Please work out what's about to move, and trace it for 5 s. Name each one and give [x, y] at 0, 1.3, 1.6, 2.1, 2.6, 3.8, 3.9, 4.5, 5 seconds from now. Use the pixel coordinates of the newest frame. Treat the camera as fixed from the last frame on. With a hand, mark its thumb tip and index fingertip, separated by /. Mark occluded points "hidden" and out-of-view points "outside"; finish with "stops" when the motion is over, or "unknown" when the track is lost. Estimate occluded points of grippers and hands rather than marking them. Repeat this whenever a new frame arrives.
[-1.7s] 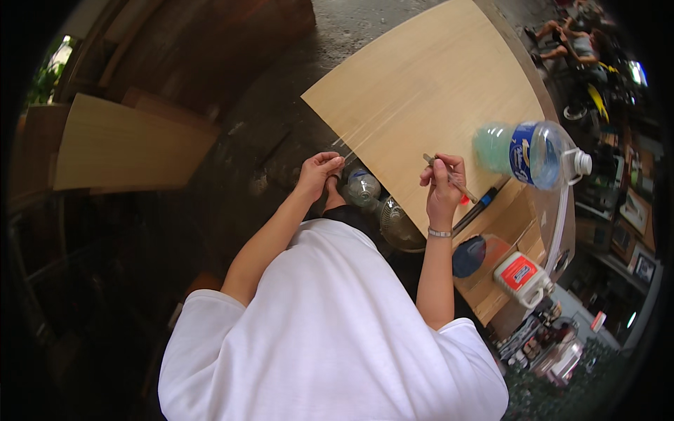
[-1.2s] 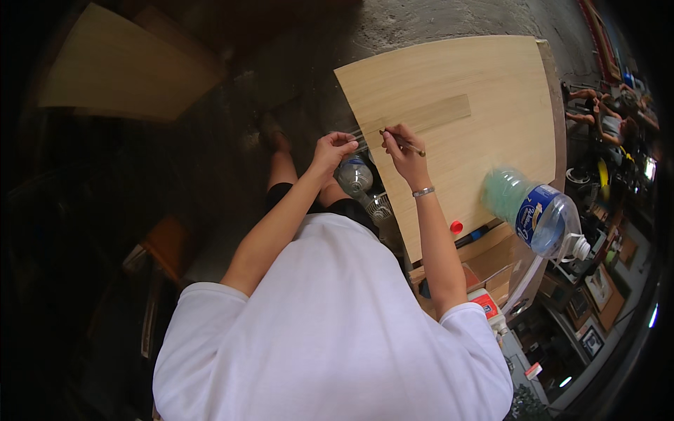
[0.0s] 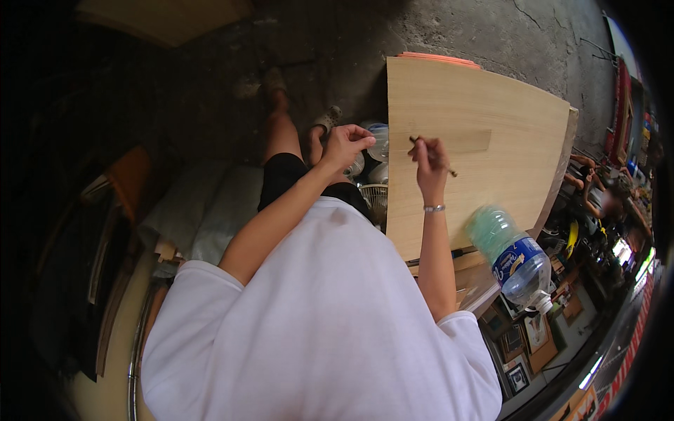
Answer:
long clear glass piece: [434, 142] [428, 145] [413, 138] [420, 132] [420, 128] [417, 129] [417, 127] [424, 134] [425, 139]
pen-shaped glass cutter: [433, 156] [404, 179] [411, 138] [411, 133] [409, 130] [413, 137] [413, 140] [426, 160] [414, 144]
left hand: [373, 141]/[371, 137] [373, 141]/[370, 140] [345, 135]/[344, 133] [359, 135]/[356, 133] [362, 130]/[358, 127] [364, 132]/[360, 129] [363, 131]/[359, 128] [371, 137]/[368, 135] [375, 144]/[372, 142]
right hand: [418, 142]/[417, 143] [391, 164]/[394, 165] [402, 126]/[398, 127] [402, 121]/[398, 123] [401, 120]/[396, 121] [405, 124]/[404, 120] [406, 127]/[405, 123] [419, 145]/[415, 146] [397, 134]/[402, 135]

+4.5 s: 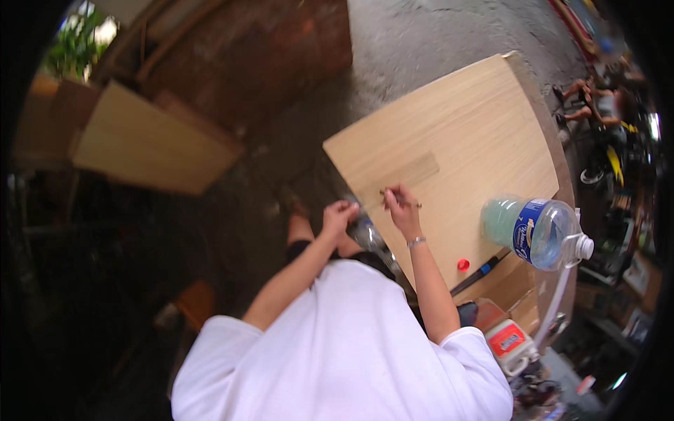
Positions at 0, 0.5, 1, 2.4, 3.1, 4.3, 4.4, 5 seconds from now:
long clear glass piece: [396, 181] [394, 185] [398, 183] [391, 186] [397, 184] [402, 203] [403, 204] [382, 203]
pen-shaped glass cutter: [401, 200] [384, 194] [379, 191] [395, 216] [452, 167] [469, 209] [469, 212] [443, 208]
left hand: [356, 207]/[355, 207] [359, 210]/[358, 210] [362, 210]/[361, 210] [360, 210]/[358, 209] [364, 205]/[362, 205] [367, 203]/[364, 202] [365, 205]/[362, 204] [334, 208]/[335, 207]
right hand: [387, 192]/[386, 195] [368, 194]/[372, 193] [366, 190]/[369, 189] [380, 209]/[384, 210] [444, 155]/[445, 157] [460, 197]/[459, 201] [462, 201]/[460, 205] [431, 205]/[443, 202]

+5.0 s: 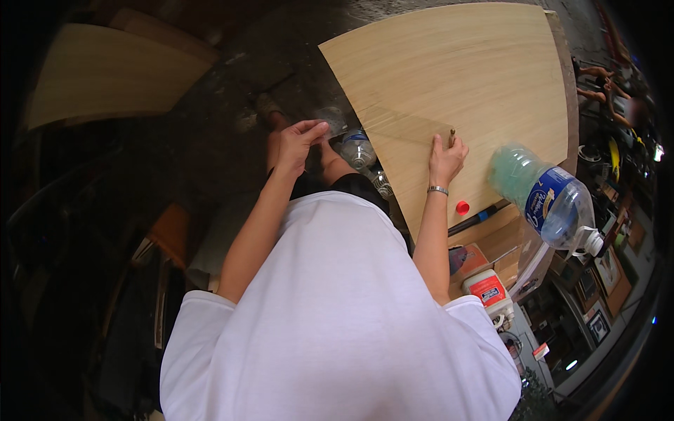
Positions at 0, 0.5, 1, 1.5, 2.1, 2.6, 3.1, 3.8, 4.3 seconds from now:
long clear glass piece: [383, 124] [382, 115] [389, 114] [387, 114] [385, 119] [394, 116] [379, 121] [386, 126] [387, 125]
pen-shaped glass cutter: [451, 142] [437, 112] [445, 127] [421, 122] [408, 118] [386, 125] [400, 124] [404, 121] [392, 125]
left hand: [324, 125]/[325, 123] [339, 124]/[337, 121] [348, 124]/[344, 122] [349, 126]/[341, 124] [355, 129]/[350, 124] [356, 141]/[343, 128] [354, 139]/[339, 127] [360, 140]/[356, 135] [359, 139]/[356, 135]
right hand: [439, 135]/[451, 134] [422, 113]/[436, 104] [445, 110]/[434, 108] [419, 110]/[407, 110] [392, 110]/[391, 103] [377, 116]/[376, 101] [386, 112]/[384, 99] [383, 119]/[385, 114] [374, 122]/[378, 121]

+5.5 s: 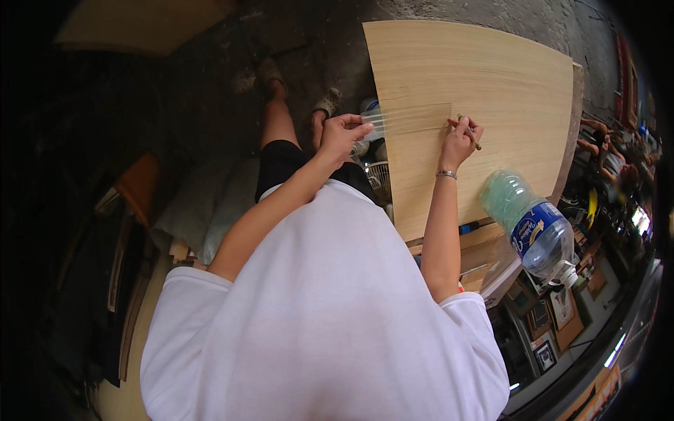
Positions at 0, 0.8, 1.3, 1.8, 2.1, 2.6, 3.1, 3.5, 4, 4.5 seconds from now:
long clear glass piece: [406, 119] [392, 120] [390, 121] [389, 124] [369, 129] [381, 127] [379, 127] [366, 139] [378, 144] [480, 189]
pen-shaped glass cutter: [470, 133] [423, 123] [411, 117] [427, 146] [420, 123] [415, 126] [410, 135] [446, 151] [471, 174] [471, 174]
left hand: [371, 126]/[368, 122] [375, 122]/[370, 115] [376, 122]/[371, 116] [369, 127]/[366, 121] [349, 133]/[346, 128] [376, 128]/[370, 124] [378, 128]/[374, 124] [368, 132]/[368, 128] [390, 144]/[390, 141] [485, 190]/[478, 181]
right hand: [468, 118]/[464, 121] [411, 113]/[413, 115] [397, 111]/[404, 114] [409, 132]/[408, 134] [408, 110]/[406, 110] [402, 117]/[406, 120] [397, 131]/[405, 132] [441, 155]/[445, 163] [451, 202]/[443, 200] [539, 257]/[533, 248]

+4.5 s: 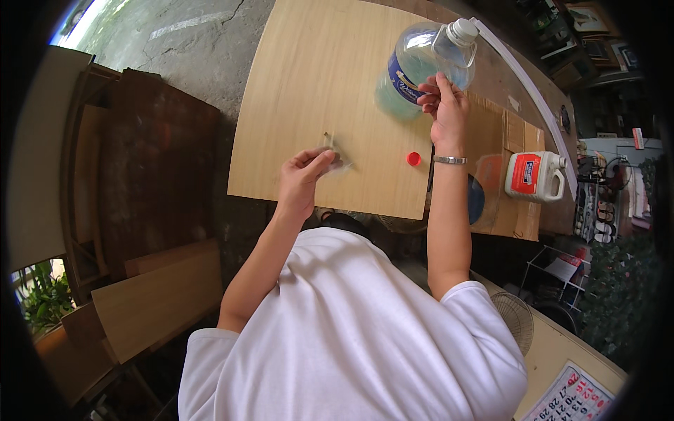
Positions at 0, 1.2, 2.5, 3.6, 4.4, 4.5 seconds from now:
long clear glass piece: [381, 124] [461, 167] [465, 166] [465, 166] hidden hidden
left hand: [328, 154]/[329, 152] [434, 65]/[421, 68] [352, 125]/[348, 126] [232, 231]/[231, 226] [285, 306]/[284, 306] [286, 306]/[284, 306]
right hand: [440, 74]/[430, 82] [460, 68]/[466, 63] [445, 21]/[463, 24] [459, 7]/[467, 13] [277, 139]/[276, 131] [254, 176]/[250, 170]

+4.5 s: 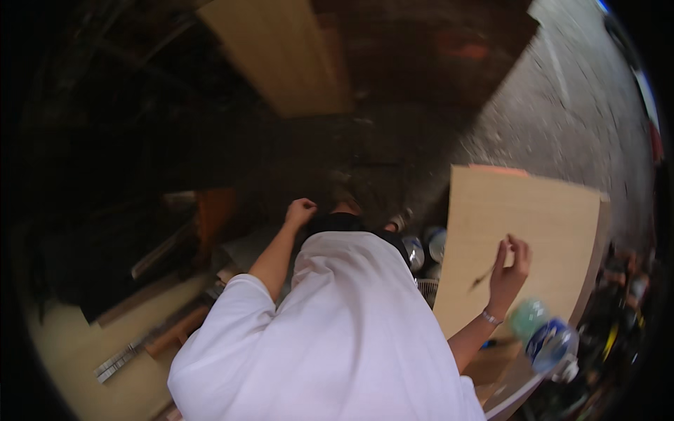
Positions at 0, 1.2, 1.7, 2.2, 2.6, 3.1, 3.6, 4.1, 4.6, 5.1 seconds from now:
left hand: [314, 210]/[312, 207] [260, 195]/[265, 200] [246, 188]/[254, 190] [186, 184]/[187, 193] [186, 196]/[185, 210] [188, 199]/[188, 210] [190, 201]/[191, 204] [187, 202]/[188, 204] [188, 198]/[188, 200] [195, 195]/[197, 195]
right hand: [507, 241]/[511, 236] [199, 80]/[198, 79] [160, 115]/[159, 116] [164, 142]/[166, 140] [168, 145]/[170, 144] [156, 147]/[159, 145] [154, 150]/[156, 150] [160, 204]/[160, 211] [168, 214]/[168, 224] [167, 217]/[167, 221]

